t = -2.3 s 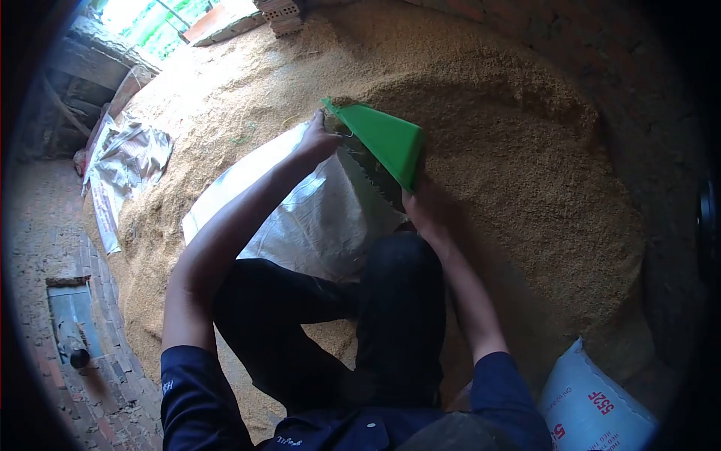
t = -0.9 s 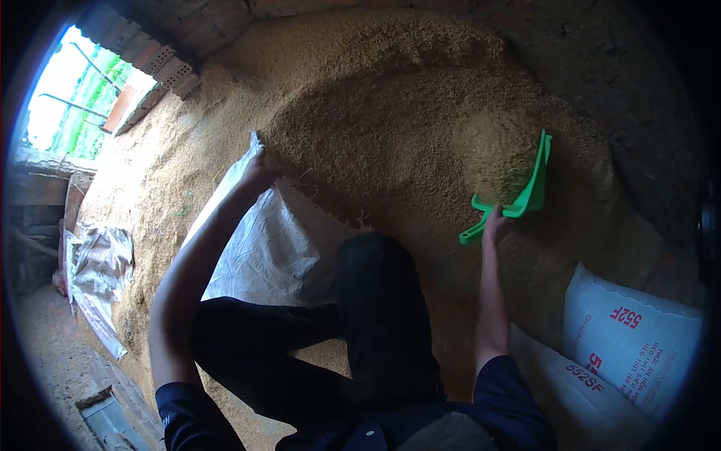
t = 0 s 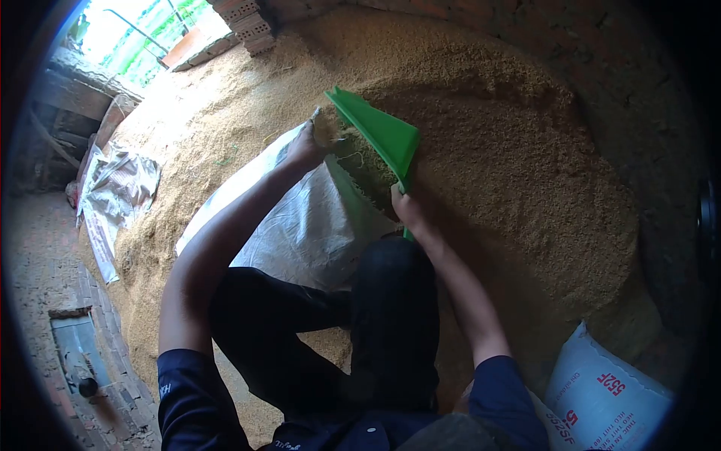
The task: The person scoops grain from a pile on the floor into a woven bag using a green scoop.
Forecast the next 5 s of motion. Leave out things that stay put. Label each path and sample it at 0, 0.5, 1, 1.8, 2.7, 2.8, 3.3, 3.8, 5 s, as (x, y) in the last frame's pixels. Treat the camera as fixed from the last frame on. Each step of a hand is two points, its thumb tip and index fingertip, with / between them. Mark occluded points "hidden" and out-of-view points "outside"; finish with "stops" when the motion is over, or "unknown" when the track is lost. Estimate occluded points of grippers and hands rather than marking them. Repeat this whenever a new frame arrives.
green plastic scoop: (383, 133) (530, 183) (603, 302) (453, 152) (373, 139) (366, 139) (433, 136) (599, 332) (458, 173)
open white woven bag: (299, 220) (304, 221) (308, 211) (286, 225) (274, 237) (279, 232) (300, 226) (312, 222) (311, 222)
left hand: (332, 146)/(316, 118) (340, 147)/(326, 117) (348, 148)/(332, 117) (337, 148)/(324, 120) (325, 146)/(308, 120) (319, 148)/(302, 126) (326, 150)/(302, 126) (334, 146)/(315, 125) (346, 148)/(328, 120)
right hand: (399, 183)/(407, 180) (512, 221)/(512, 221) (581, 293)/(576, 300) (439, 190)/(439, 200) (390, 190)/(399, 197) (393, 188)/(401, 192) (439, 188)/(446, 193) (573, 331)/(567, 338) (432, 202)/(426, 216)

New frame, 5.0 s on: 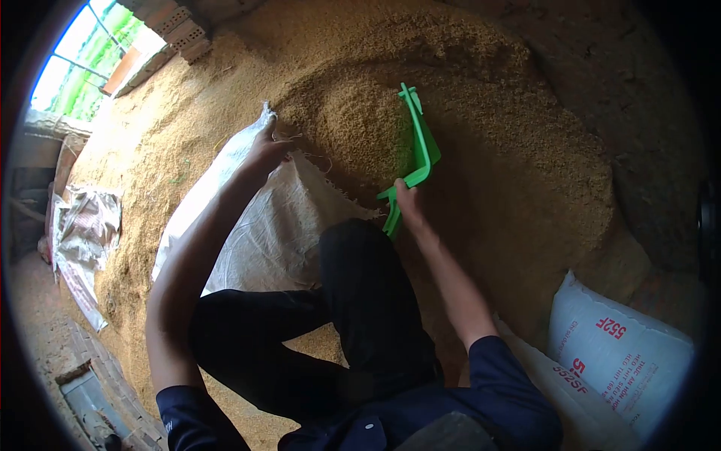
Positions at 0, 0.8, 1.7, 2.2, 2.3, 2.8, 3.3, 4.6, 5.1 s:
green plastic scoop: (419, 144) (336, 123) (87, 270) (73, 217) (110, 150) (244, 211) stops
open white woven bag: (276, 225) (261, 234) (209, 273) (201, 285) (199, 288) (212, 298) (206, 319) (196, 315) (197, 316)
left hand: (296, 142)/(274, 115) (258, 131)/(253, 113) (98, 286)/(97, 267) (109, 320)/(108, 307) (113, 327)/(111, 314) (130, 352)/(127, 339) (130, 348)/(126, 337) (128, 344)/(124, 338) (126, 342)/(122, 334)
right hand: (397, 179)/(392, 194) (347, 176)/(353, 193) (164, 183)/(123, 166) (155, 139)/(158, 122) (192, 99)/(204, 92) (392, 60)/(411, 61) (179, 237)/(186, 234) (177, 201)/(173, 191) (170, 194)/(168, 180)

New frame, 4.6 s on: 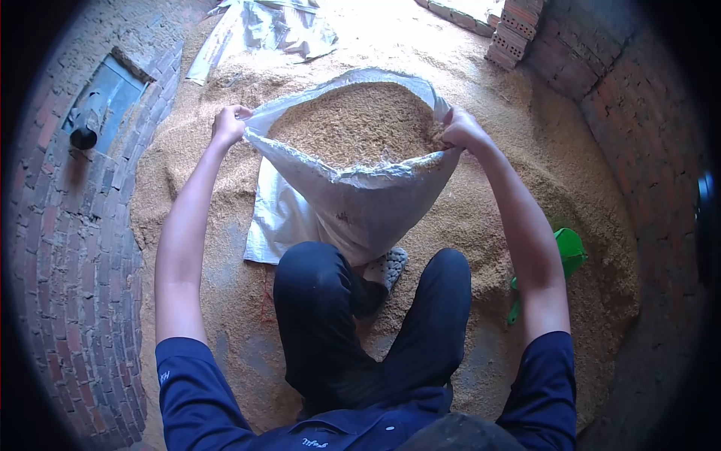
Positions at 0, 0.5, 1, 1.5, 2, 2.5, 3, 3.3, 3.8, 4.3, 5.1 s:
green plastic scoop: (567, 250) (567, 250) (567, 250) (567, 250) (567, 250) (567, 250) (567, 250) (567, 250) (567, 250) (555, 269) (576, 303)
open white woven bag: (344, 197) (347, 201) (345, 199) (270, 133) (236, 104) (368, 184) (380, 196) (381, 191) (418, 194) (443, 204) (426, 199)
left hand: (247, 124)/(249, 116) (248, 121)/(253, 112) (242, 119)/(247, 116) (123, 43)/(117, 53) unknown
right hand: (447, 136)/(448, 126) (459, 130)/(466, 122) (475, 135)/(481, 136) outside/(371, 25) (421, 37)/(420, 50) (456, 169)/(469, 163) (430, 223)/(423, 216) (427, 156)/(431, 136) (538, 289)/(546, 291) (511, 303)/(524, 304) (516, 352)/(519, 347)

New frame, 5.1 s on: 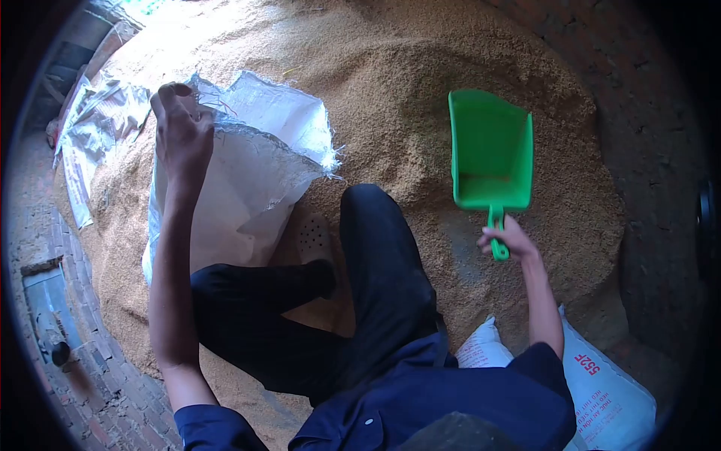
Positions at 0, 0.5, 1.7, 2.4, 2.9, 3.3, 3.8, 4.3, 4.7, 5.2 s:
green plastic scoop: (491, 156) (453, 276) (385, 109) (281, 74) (444, 93) (593, 295) (569, 229) (513, 135) (609, 281) (603, 241)
open white woven bag: (242, 186) (244, 174) (238, 183) (240, 194) (253, 184) (254, 170) (255, 169) (253, 171) (255, 170) (268, 177)
left hand: (202, 110)/(185, 90) (216, 97)/(201, 77) (232, 93)/(216, 76) (199, 85)/(181, 83) (192, 88)/(177, 79) (190, 91)/(176, 78) (193, 90)/(181, 74) (195, 90)/(181, 71) (190, 93)/(175, 76) (191, 102)/(174, 83)
right hand: (486, 230)/(487, 220) (477, 311)/(472, 312) (397, 141)/(397, 141) (350, 126)/(346, 108) (448, 155)/(449, 150) (564, 294)/(568, 299) (532, 220)/(541, 224) (487, 181)/(497, 177) (581, 290)/(585, 289) (568, 240)/(579, 246)

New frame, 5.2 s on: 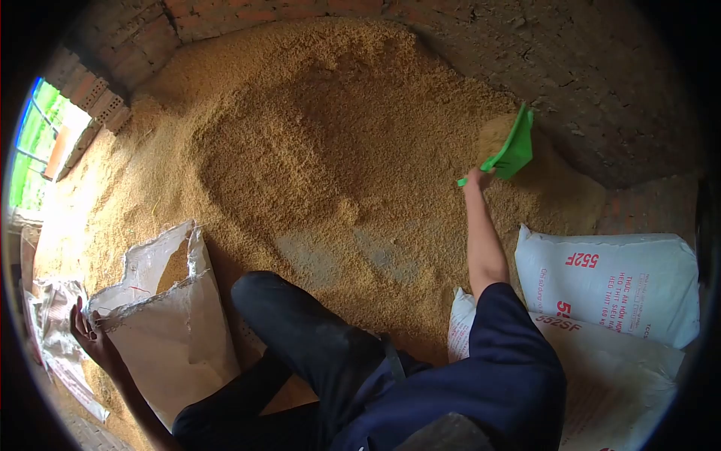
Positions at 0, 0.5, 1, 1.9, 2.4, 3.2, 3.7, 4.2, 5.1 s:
green plastic scoop: (513, 147) (402, 121) (518, 149) (404, 83) (376, 98) (472, 154) (403, 130) (329, 82) (356, 247)
open white woven bag: (169, 327) (163, 325) (160, 331) (160, 332) (160, 331) (160, 325) (160, 328) (163, 330) (153, 326)
right hand: (477, 173)/(493, 168) (407, 175)/(411, 165) (492, 172)/(499, 169) (423, 146)/(427, 137) (389, 156)/(391, 150) (434, 179)/(447, 176) (363, 170)/(374, 164) (348, 143)/(348, 131) (386, 260)/(385, 271)

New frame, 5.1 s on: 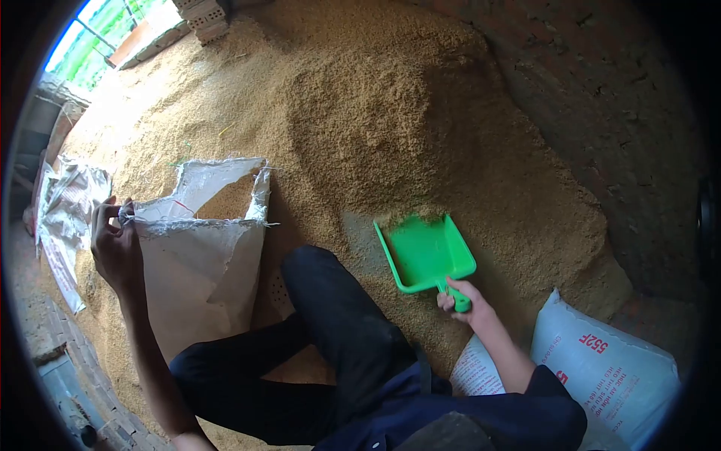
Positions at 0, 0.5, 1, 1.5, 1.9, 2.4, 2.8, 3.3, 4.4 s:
green plastic scoop: (426, 253) (398, 154) (389, 163) (281, 170) (197, 171) (412, 214) (364, 242) (326, 130) (344, 154)
open white woven bag: (197, 259) (200, 283) (194, 301) (162, 305) (192, 322) (195, 300) (187, 272) (175, 275) (192, 283)
left hand: (125, 206)/(120, 208) (216, 231)/(208, 205) (194, 248)/(196, 250) (215, 253)/(215, 250) (197, 250)/(205, 244) (206, 236)/(204, 228) (198, 212)/(197, 214) (194, 218)/(188, 210) (171, 201)/(166, 197)
right hand: (449, 276)/(442, 285) (401, 149)/(397, 160) (413, 171)/(408, 189) (297, 168)/(309, 182) (252, 180)/(244, 164) (442, 254)/(439, 260) (391, 263)/(387, 275) (331, 130)/(326, 138) (379, 202)/(377, 207)

